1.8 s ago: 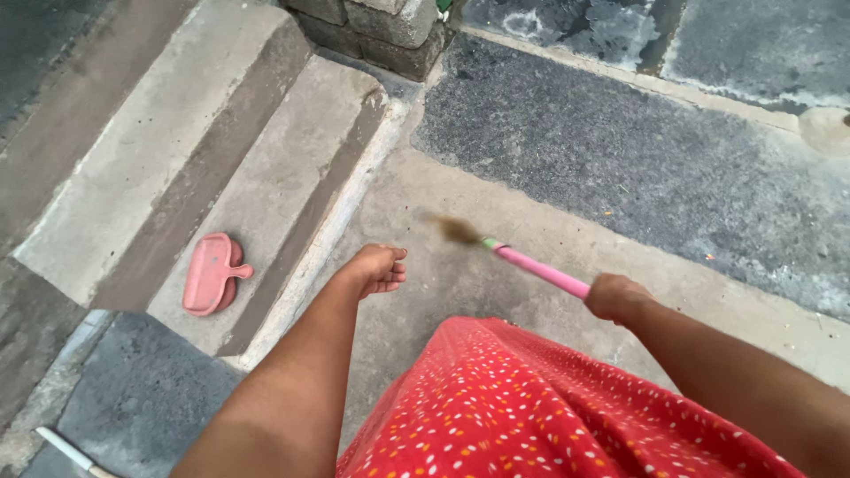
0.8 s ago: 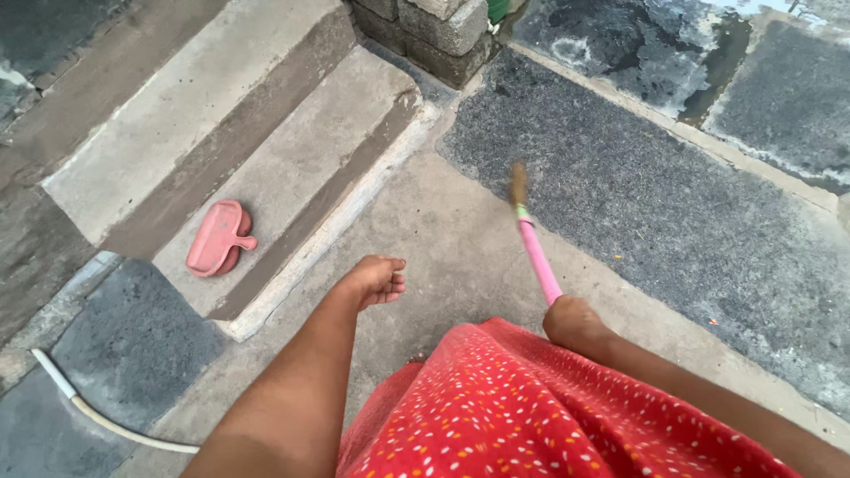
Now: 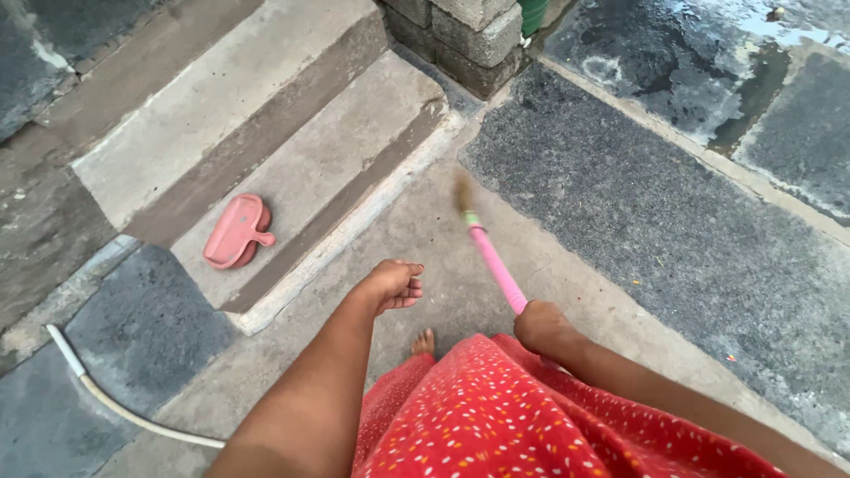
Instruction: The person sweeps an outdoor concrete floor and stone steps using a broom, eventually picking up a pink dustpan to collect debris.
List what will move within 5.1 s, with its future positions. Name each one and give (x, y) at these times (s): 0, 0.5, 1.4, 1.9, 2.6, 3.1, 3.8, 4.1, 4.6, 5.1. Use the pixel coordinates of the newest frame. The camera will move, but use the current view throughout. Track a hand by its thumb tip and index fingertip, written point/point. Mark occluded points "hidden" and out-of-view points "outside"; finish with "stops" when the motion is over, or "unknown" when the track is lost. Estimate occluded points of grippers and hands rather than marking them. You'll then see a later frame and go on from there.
grass broom with pink handle: (483, 244) (515, 264) (574, 239) (482, 246) (495, 244) (677, 251) (567, 227) (527, 193) (572, 246) (564, 227)
left hand: (419, 268)/(421, 272) (396, 237)/(400, 241) (415, 222)/(420, 228) (450, 212)/(452, 218) (465, 203)/(466, 212) (484, 201)/(484, 207) (429, 202)/(430, 210) (435, 207)/(438, 213) (473, 188)/(472, 194) (591, 197)/(575, 201)
right hand: (521, 318)/(531, 321) (576, 316)/(590, 323) (583, 310)/(596, 329) (539, 295)/(554, 301) (562, 310)/(573, 312) (675, 311)/(683, 325) (581, 266)/(585, 281) (559, 256)/(572, 265) (609, 304)/(616, 319) (600, 309)/(606, 308)

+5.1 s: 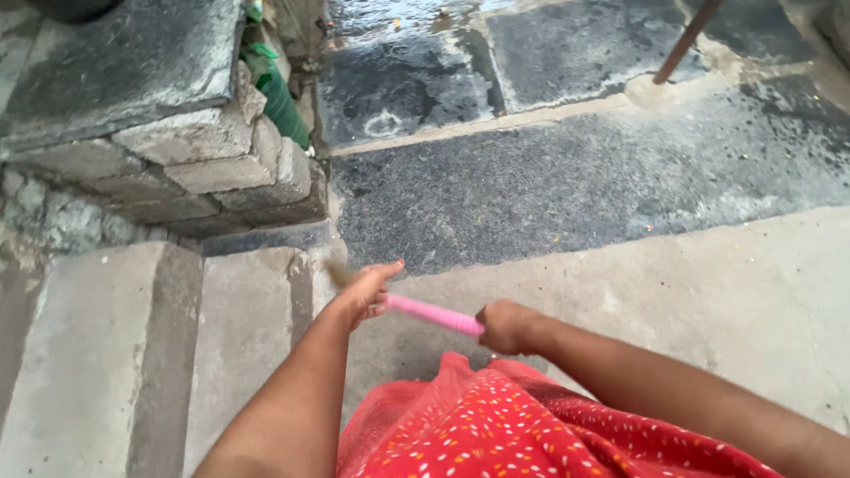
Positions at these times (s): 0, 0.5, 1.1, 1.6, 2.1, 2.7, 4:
grass broom with pink handle: (404, 305) (464, 286) (388, 314) (362, 284) (327, 254) (207, 272) (105, 301)
left hand: (400, 265)/(393, 272) (366, 281)/(357, 289) (303, 337)/(303, 348) (288, 323)/(291, 333) (263, 274)/(270, 283) (229, 278)/(232, 278) (81, 307)/(86, 316)
right hand: (483, 342)/(485, 334) (524, 338)/(536, 339) (448, 330)/(455, 332) (404, 300)/(411, 307) (365, 275)/(375, 268) (190, 257)/(210, 272) (316, 243)/(326, 248)

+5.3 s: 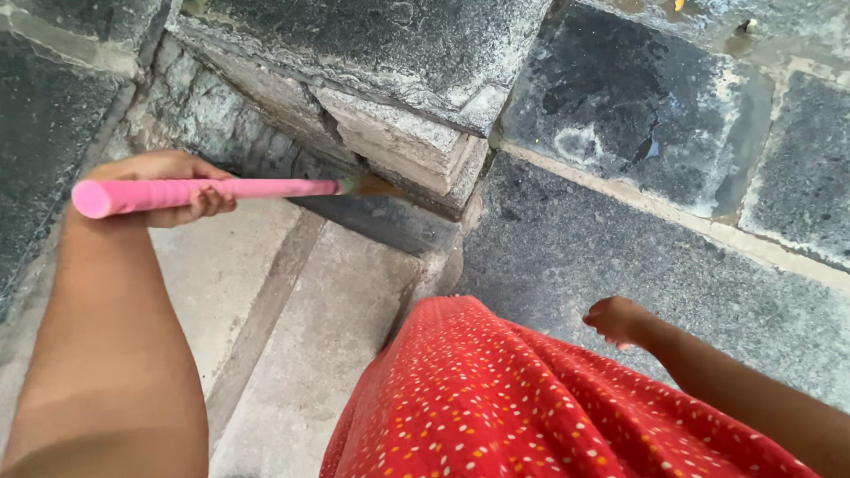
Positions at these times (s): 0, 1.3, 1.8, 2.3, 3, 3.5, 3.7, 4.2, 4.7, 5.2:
grass broom with pink handle: (286, 187) (266, 157) (330, 193) (309, 216) (299, 208) (325, 199) (288, 198) (410, 242) (365, 231) (312, 204)
left hand: (226, 180)/(239, 202) (273, 149)/(272, 153) (293, 175)/(302, 198) (316, 202)/(316, 215) (314, 197)/(315, 205) (293, 192)/(301, 205) (312, 179)/(310, 188) (350, 245)/(362, 256) (332, 269)/(321, 275) (231, 239)/(224, 228)
right hand: (585, 320)/(582, 318) (604, 292)/(607, 286) (511, 222)/(515, 204) (476, 200)/(476, 171) (518, 228)/(514, 196) (540, 232)/(537, 203) (540, 240)/(537, 212) (543, 233)/(541, 209) (541, 236)/(537, 210) (539, 240)/(534, 208)

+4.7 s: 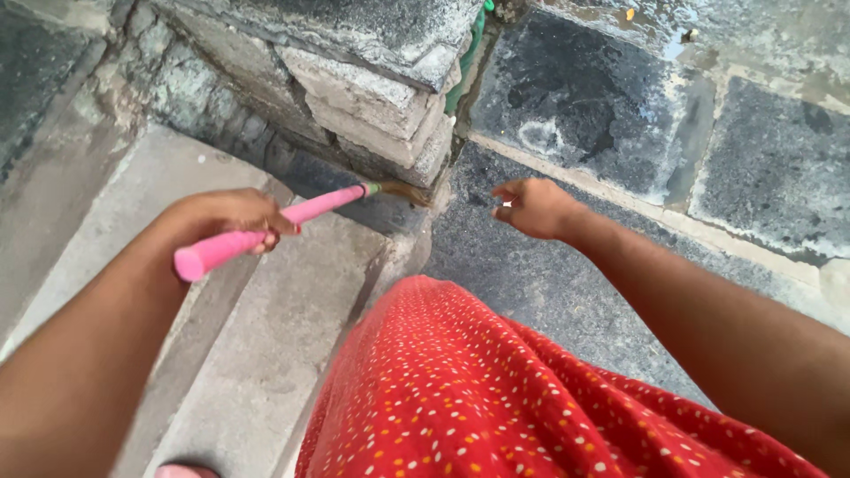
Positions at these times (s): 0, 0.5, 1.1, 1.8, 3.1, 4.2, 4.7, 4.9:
grass broom with pink handle: (332, 200) (284, 175) (379, 198) (324, 204) (314, 211) (353, 264) (378, 256) (397, 254)
left hand: (295, 233)/(285, 240) (197, 198)/(191, 189) (307, 203)/(304, 194) (254, 206)/(224, 213) (285, 242)/(280, 246) (283, 291)/(294, 283) (358, 298)/(352, 301) (352, 305)/(355, 296)
right hand: (498, 214)/(497, 193) (493, 211)/(492, 186) (513, 142)/(502, 138) (574, 115)/(529, 144) (553, 150)/(522, 176) (563, 142)/(524, 169) (576, 149)/(532, 177) (581, 146)/(537, 174)

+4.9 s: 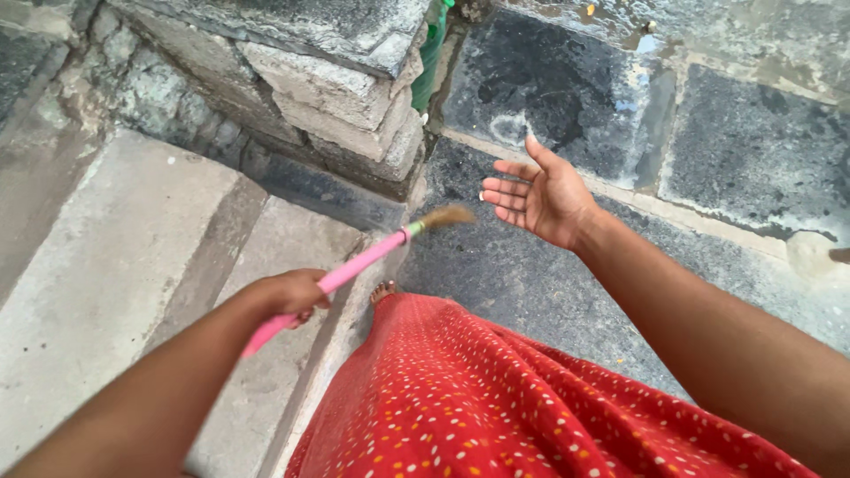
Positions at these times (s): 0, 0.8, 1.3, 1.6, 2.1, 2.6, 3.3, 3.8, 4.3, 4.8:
grass broom with pink handle: (372, 254) (366, 288) (375, 247) (359, 248) (381, 277) (298, 231) (195, 174) (250, 212) (421, 242) (488, 230)
left hand: (328, 305)/(332, 296) (319, 307)/(334, 304) (371, 271)/(364, 271) (296, 273)/(314, 263) (360, 303)/(365, 300) (275, 249)/(273, 255) (181, 189)/(202, 179) (271, 204)/(270, 206) (396, 262)/(384, 261) (479, 247)/(483, 248)
right hand: (531, 137)/(495, 167) (537, 140)/(502, 170) (539, 147)/(506, 175) (545, 146)/(511, 175) (527, 153)/(498, 180) (514, 163)/(487, 189) (438, 156)/(415, 183) (466, 173)/(443, 197) (462, 221)/(456, 245) (498, 261)/(495, 269)

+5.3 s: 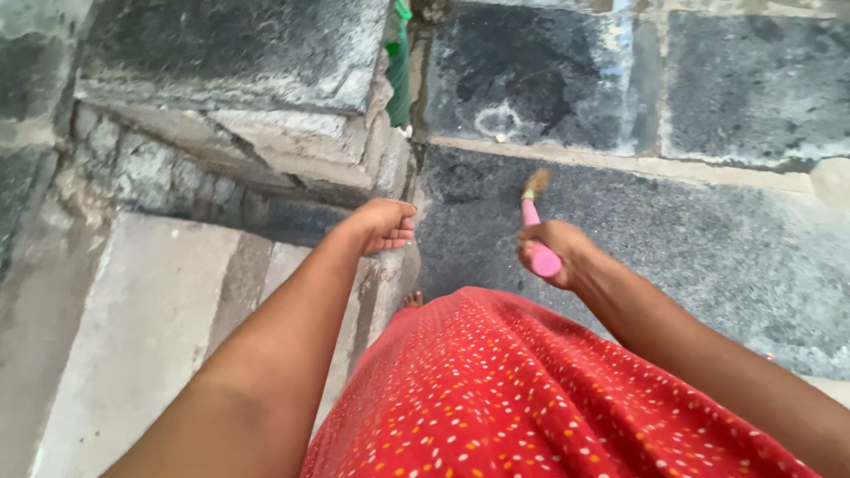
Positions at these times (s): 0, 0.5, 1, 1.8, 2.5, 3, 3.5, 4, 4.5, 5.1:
grass broom with pink handle: (531, 218) (473, 182) (451, 152) (531, 209) (569, 283) (678, 369) (516, 363) (679, 419) outside outside
left hand: (414, 210)/(414, 215) (429, 141)/(430, 146) (442, 123)/(443, 129) (490, 142)/(489, 146) (510, 218)/(510, 221) (535, 226)/(534, 227) (556, 252)/(552, 255) (546, 278)/(542, 280) (613, 314)/(609, 311) (639, 333)/(632, 327)
right hand: (527, 233)/(530, 237) (502, 213)/(502, 220) (462, 193)/(463, 201) (533, 284)/(539, 285) (563, 380)/(574, 375) (662, 434)/(663, 441) outside/(569, 462) outside outside outside

